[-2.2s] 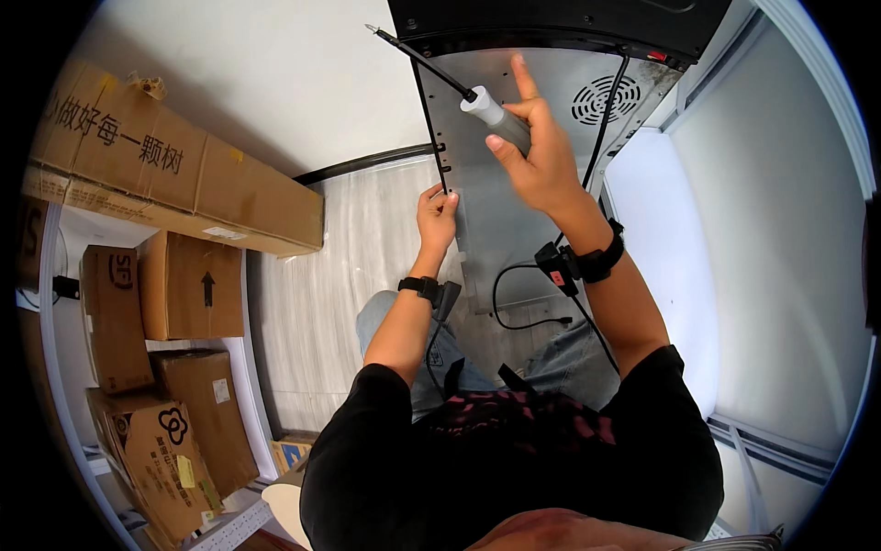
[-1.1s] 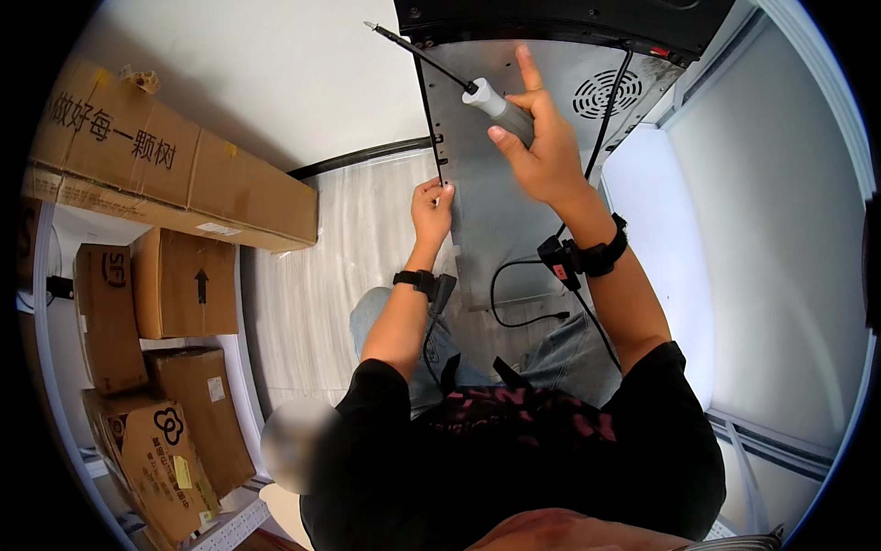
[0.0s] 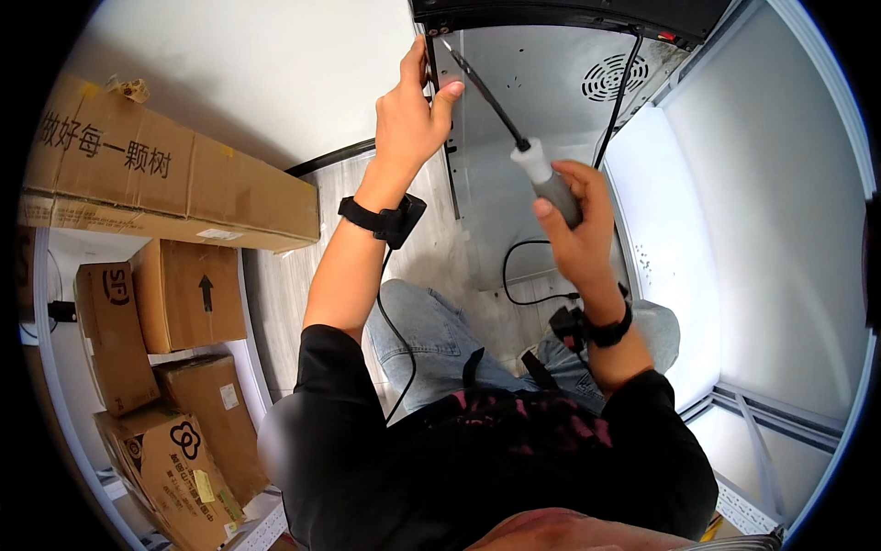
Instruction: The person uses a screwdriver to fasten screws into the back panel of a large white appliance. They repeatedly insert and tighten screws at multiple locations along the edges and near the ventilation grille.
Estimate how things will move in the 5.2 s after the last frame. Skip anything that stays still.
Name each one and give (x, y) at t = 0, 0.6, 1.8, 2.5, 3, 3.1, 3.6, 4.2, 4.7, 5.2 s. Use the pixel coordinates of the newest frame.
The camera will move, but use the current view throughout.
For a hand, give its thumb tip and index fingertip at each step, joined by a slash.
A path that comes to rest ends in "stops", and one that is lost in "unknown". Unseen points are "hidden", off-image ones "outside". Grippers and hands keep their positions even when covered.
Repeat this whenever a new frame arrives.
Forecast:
gray-handled screwdriver: (531, 158) (509, 179) (482, 166) (486, 165) (485, 165) (484, 165) (485, 166) (480, 166) (482, 167) (467, 168)
small silver screw: (446, 44) (449, 73) (440, 76) stops
left hand: (458, 83)/(418, 43) (455, 86)/(423, 44) (450, 84)/(425, 43) (457, 84)/(426, 45) (466, 122)/(495, 144) (475, 123)/(507, 149) (477, 133)/(512, 127) (465, 137)/(498, 131) (473, 146)/(502, 126) (460, 151)/(493, 131)
right hand: (537, 205)/(555, 169) (523, 227)/(537, 201) (487, 263)/(502, 235) (479, 262)/(510, 226) (462, 264)/(513, 219) (464, 267)/(516, 220) (477, 262)/(528, 241) (488, 255)/(506, 231) (483, 256)/(510, 219) (466, 268)/(477, 239)

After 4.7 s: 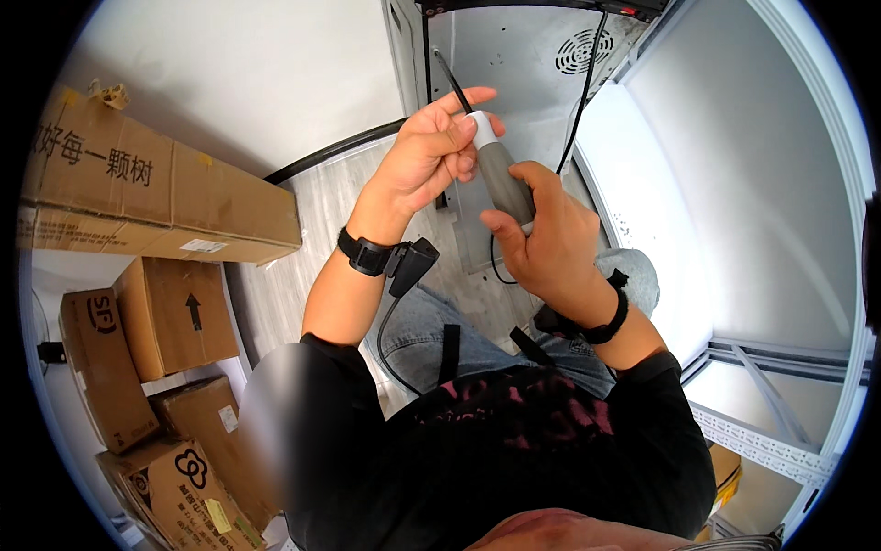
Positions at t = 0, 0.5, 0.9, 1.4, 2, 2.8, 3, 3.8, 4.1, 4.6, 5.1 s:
gray-handled screwdriver: (480, 129) (468, 131) (477, 123) (483, 124) (472, 116) (482, 125) (484, 123) (560, 149) (663, 185) (656, 200) (663, 229)
left hand: (470, 112)/(492, 96) (459, 116)/(484, 101) (460, 110)/(487, 93) (470, 103)/(497, 119) (450, 100)/(474, 109) (461, 84)/(461, 57) (457, 79)/(456, 54) (478, 95)/(478, 78) (559, 165)/(565, 163) (601, 210)/(600, 205) (621, 221)/(623, 214)
right hand: (490, 210)/(513, 172) (475, 223)/(487, 190) (483, 212)/(502, 171) (493, 201)/(503, 171) (482, 201)/(509, 160) (492, 201)/(538, 169) (504, 189)/(532, 174) (604, 195)/(584, 203) (689, 214)/(671, 202) (668, 222)/(662, 211) (665, 245)/(663, 242)

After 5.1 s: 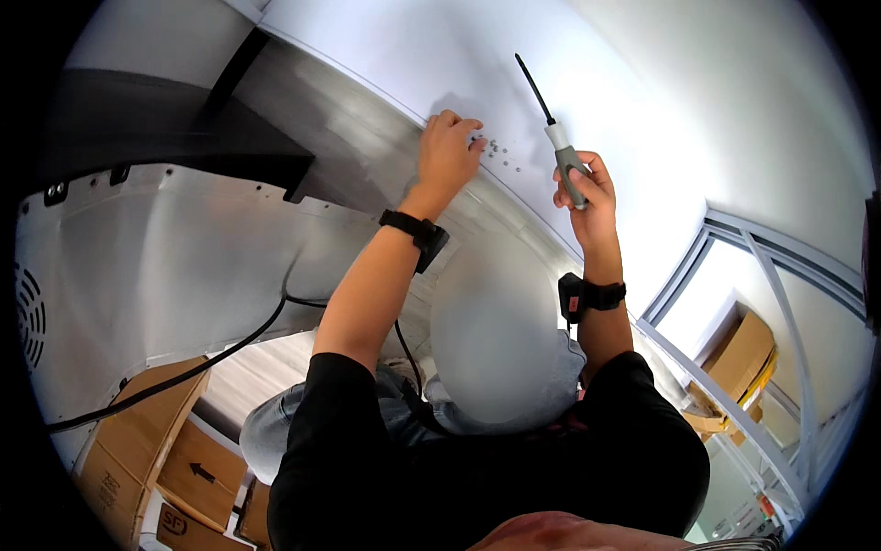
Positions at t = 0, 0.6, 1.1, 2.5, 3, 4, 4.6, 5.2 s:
gray-handled screwdriver: (557, 135) (559, 148) (551, 155) (460, 181) (424, 202) (114, 343) (135, 241) (118, 239)
small silver screw: hidden hidden (469, 136) (345, 163) (260, 201) (55, 255) hidden hidden
left hand: (479, 142)/(476, 128) (467, 125)/(469, 121) (465, 132)/(469, 128) (331, 165)/(339, 156) (252, 200)/(259, 190) (80, 199)/(81, 170) (70, 156)/(76, 135) (71, 162)/(74, 140)
right hand: (571, 169)/(568, 159) (573, 184)/(571, 172) (564, 187)/(563, 176) (501, 210)/(500, 178) (488, 240)/(491, 198) (224, 385)/(178, 419) (203, 356)/(178, 377) (205, 385)/(171, 375)

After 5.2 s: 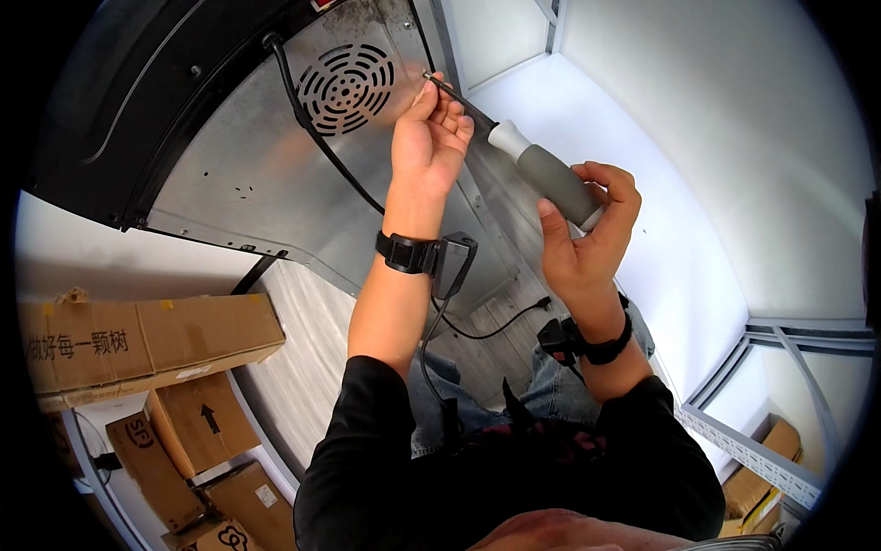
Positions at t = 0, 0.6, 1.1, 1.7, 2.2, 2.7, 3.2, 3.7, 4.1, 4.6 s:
left hand: (428, 85)/(442, 78) (439, 86)/(460, 79) (448, 85)/(470, 83) (449, 88)/(470, 88) (456, 94)/(477, 93) (477, 116)/(507, 105) (486, 124)/(507, 100) (486, 125)/(501, 99) (494, 131)/(509, 103) (486, 126)/(505, 101)
right hand: (549, 198)/(579, 169) (538, 198)/(582, 165) (564, 174)/(605, 145) (540, 197)/(587, 157) (534, 202)/(575, 162) (533, 202)/(569, 166) (523, 211)/(558, 170) (532, 204)/(565, 163) (527, 204)/(562, 165) (534, 201)/(570, 163)

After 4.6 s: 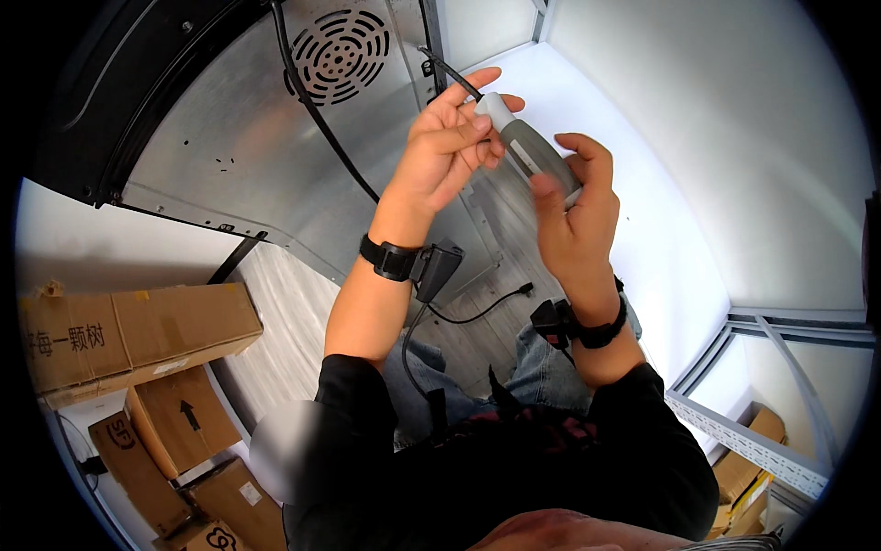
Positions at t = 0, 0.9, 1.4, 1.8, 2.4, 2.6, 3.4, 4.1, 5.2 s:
gray-handled screwdriver: (494, 112) (497, 117) (574, 124) (656, 185) (649, 233) (631, 219) (562, 184) (310, 280) (293, 281)
small silver screw: hidden hidden hidden hidden (556, 209) (545, 205) (447, 178) (223, 239) (216, 218)
left hand: (483, 98)/(501, 76) (476, 104)/(498, 95) (555, 123)/(566, 114) (563, 203)/(564, 194) (555, 207)/(556, 204) (552, 187)/(555, 189) (434, 181)/(445, 174) (240, 223)/(246, 215) (234, 205)/(244, 197)
right hand: (530, 177)/(566, 139) (538, 163)/(562, 146) (607, 156)/(616, 145) (676, 206)/(673, 203) (663, 249)/(660, 247) (650, 234)/(650, 228) (601, 190)/(593, 172) (377, 325)/(350, 306) (324, 347)/(308, 343)

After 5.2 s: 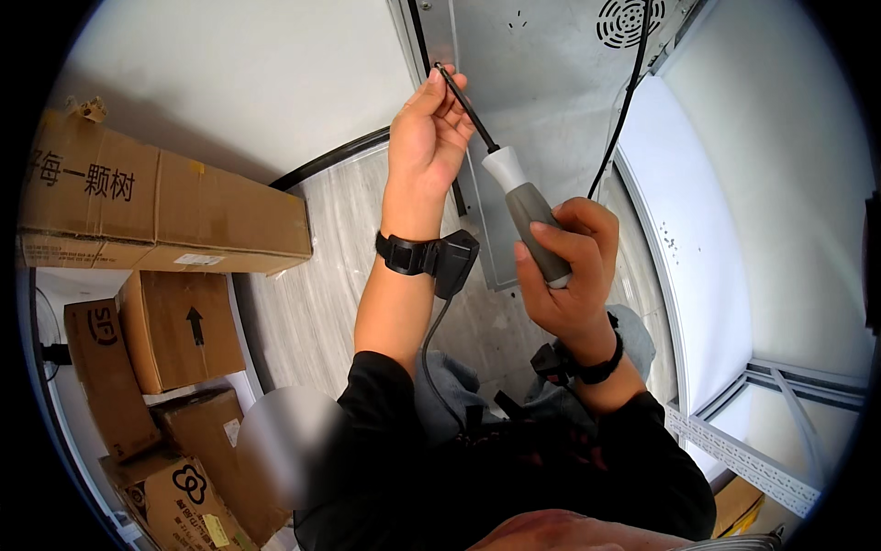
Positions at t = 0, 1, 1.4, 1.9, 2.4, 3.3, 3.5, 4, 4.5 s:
gray-handled screwdriver: (504, 167) (496, 156) (498, 156) (500, 153) (495, 158) (493, 157) (488, 158) (499, 158) (498, 164)
left hand: (430, 75)/(445, 71) (448, 86)/(470, 86) (458, 89)/(482, 96) (478, 124)/(518, 112) (492, 141)/(523, 125) (491, 144)/(513, 110) (490, 150)/(507, 124) (484, 149)/(514, 108) (505, 149)/(521, 147)
right hand: (524, 246)/(539, 226) (504, 253)/(553, 217) (498, 255)/(547, 215) (519, 244)/(563, 206) (506, 252)/(540, 206) (500, 252)/(548, 203) (489, 257)/(539, 199) (546, 232)/(547, 202) (521, 246)/(543, 207)

